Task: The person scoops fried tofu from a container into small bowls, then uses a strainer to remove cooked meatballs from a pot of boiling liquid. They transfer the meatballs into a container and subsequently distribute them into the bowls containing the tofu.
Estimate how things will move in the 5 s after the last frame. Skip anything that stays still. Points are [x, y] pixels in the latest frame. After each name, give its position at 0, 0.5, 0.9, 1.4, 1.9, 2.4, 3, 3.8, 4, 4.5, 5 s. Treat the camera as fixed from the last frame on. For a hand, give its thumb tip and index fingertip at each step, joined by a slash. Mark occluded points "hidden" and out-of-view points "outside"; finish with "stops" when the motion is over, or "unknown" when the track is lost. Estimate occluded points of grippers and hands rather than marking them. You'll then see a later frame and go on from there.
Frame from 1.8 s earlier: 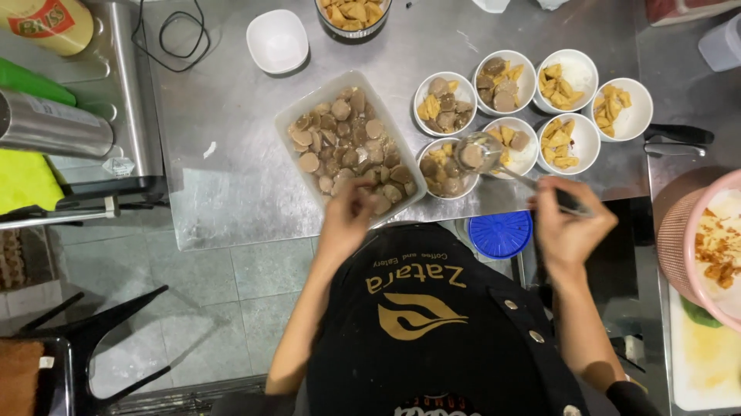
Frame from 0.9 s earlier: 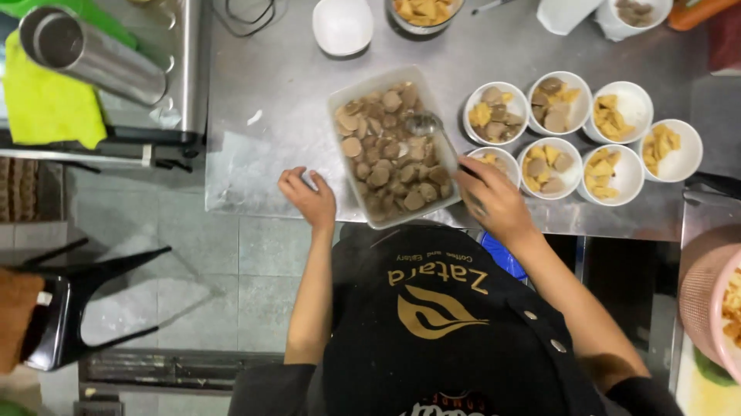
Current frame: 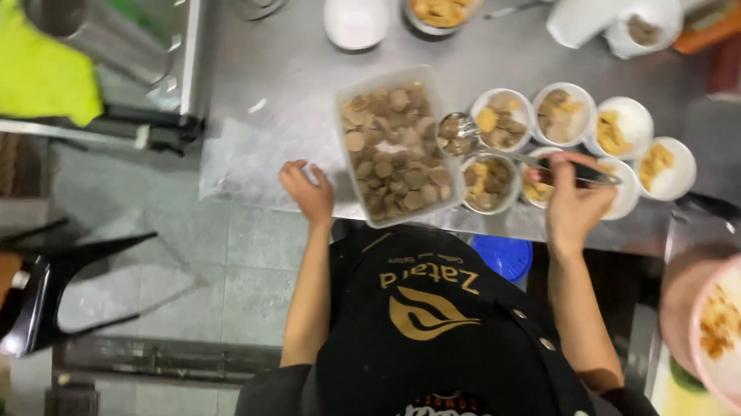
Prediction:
metal slotted spoon with black handle: [521, 158] [597, 209] [482, 172] [455, 161] [595, 210] [545, 175] [410, 162] [485, 154] [524, 157] [689, 157] [676, 159]
right hand: [556, 156]/[554, 160] [589, 235]/[586, 233] [499, 194]/[499, 195] [471, 164]/[470, 166] [600, 232]/[597, 231] [544, 201]/[546, 198] [425, 184]/[420, 179] [518, 148]/[514, 149] [560, 153]/[554, 154] [730, 169]/[720, 164] [670, 177]/[674, 168]

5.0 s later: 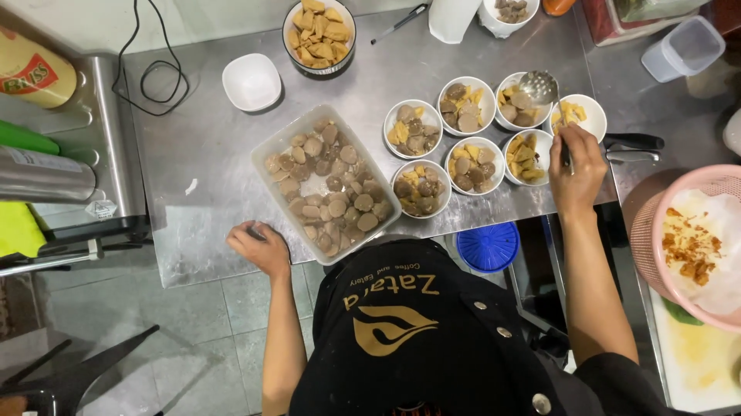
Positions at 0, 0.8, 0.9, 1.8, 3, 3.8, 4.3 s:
metal slotted spoon with black handle: [560, 119] [328, 175] [315, 174] [326, 189] [560, 113] [561, 122] [553, 120]
right hand: [562, 136]/[562, 128] [334, 184]/[329, 180] [326, 185]/[323, 183] [343, 202]/[335, 199] [573, 129]/[570, 122] [554, 148]/[551, 143] [552, 145]/[550, 140]

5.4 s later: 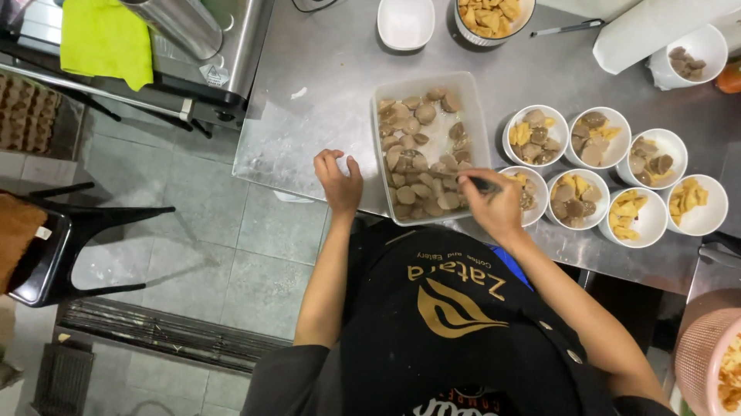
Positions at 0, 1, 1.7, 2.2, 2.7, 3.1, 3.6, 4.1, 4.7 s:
metal slotted spoon with black handle: [454, 177] [701, 209] outside [533, 170] [463, 166] [550, 165] outside outside [709, 224]
right hand: [459, 180]/[456, 180] [739, 216]/[733, 214] [735, 260]/[739, 249] [548, 187]/[553, 185] [474, 171]/[473, 170] [579, 165]/[578, 165] outside outside outside

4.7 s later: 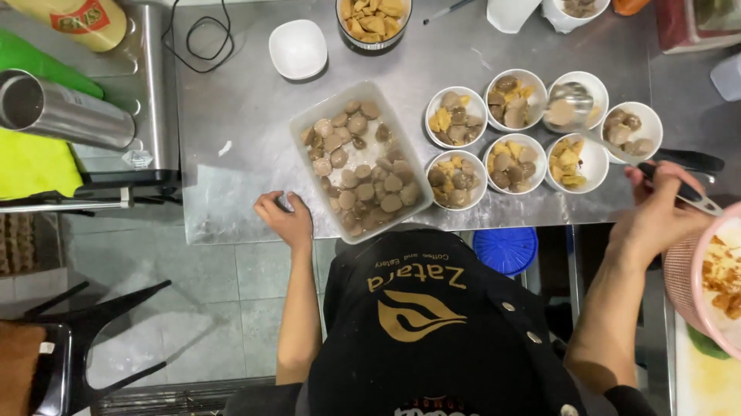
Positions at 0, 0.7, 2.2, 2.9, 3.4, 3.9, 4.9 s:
metal slotted spoon with black handle: [625, 157] [567, 175] [423, 166] [623, 180] [635, 188] [425, 170] [412, 173]
right hand: [662, 172]/[663, 172] [570, 201]/[567, 196] [437, 167]/[435, 167] [659, 186]/[655, 187] [627, 213]/[623, 210] [443, 190]/[440, 186] [425, 169]/[424, 169]

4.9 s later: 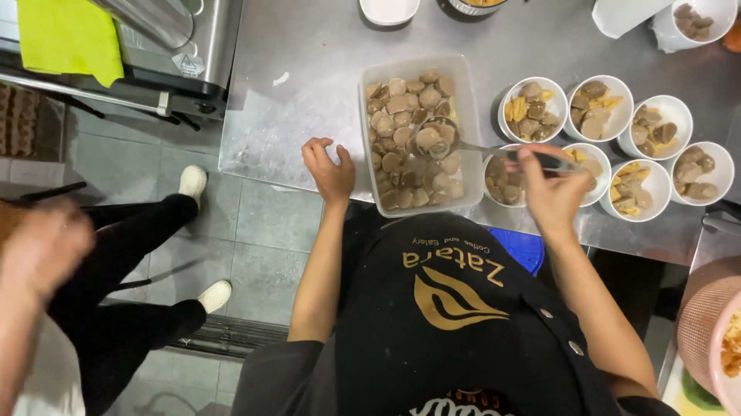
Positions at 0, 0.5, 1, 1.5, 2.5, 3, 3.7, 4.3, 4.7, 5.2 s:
metal slotted spoon with black handle: [496, 151] [646, 183] [698, 216] [497, 150] [464, 182] [461, 127] [481, 157] [449, 167] [520, 143] [738, 224]
right hand: [511, 151]/[511, 150] [692, 189]/[688, 194] [737, 229]/[734, 230] [500, 186]/[495, 182] [474, 202]/[468, 201] [463, 153]/[461, 150] [484, 184]/[478, 176] [467, 158]/[465, 158] [564, 135]/[562, 139] outside

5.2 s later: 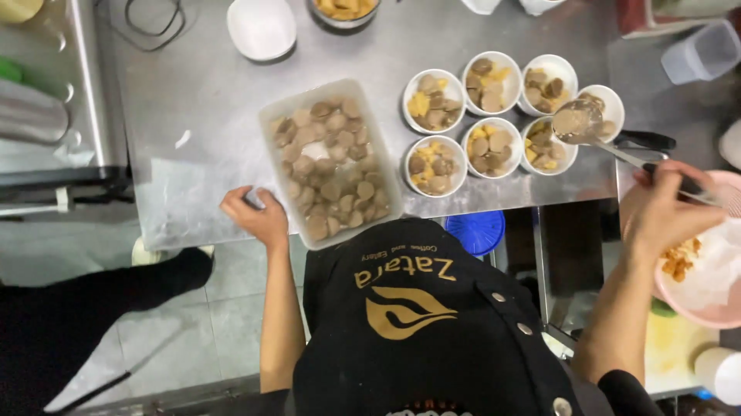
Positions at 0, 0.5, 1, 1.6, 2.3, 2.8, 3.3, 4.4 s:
metal slotted spoon with black handle: [629, 158] [620, 164] [569, 153] [480, 138] [600, 159] [387, 166] [366, 177] [585, 183]
right hand: [666, 166]/[675, 171] [618, 186]/[617, 181] [590, 168]/[589, 172] [490, 160]/[490, 164] [597, 186]/[597, 183] [424, 179]/[420, 174] [378, 176]/[380, 177] [591, 209]/[592, 207]

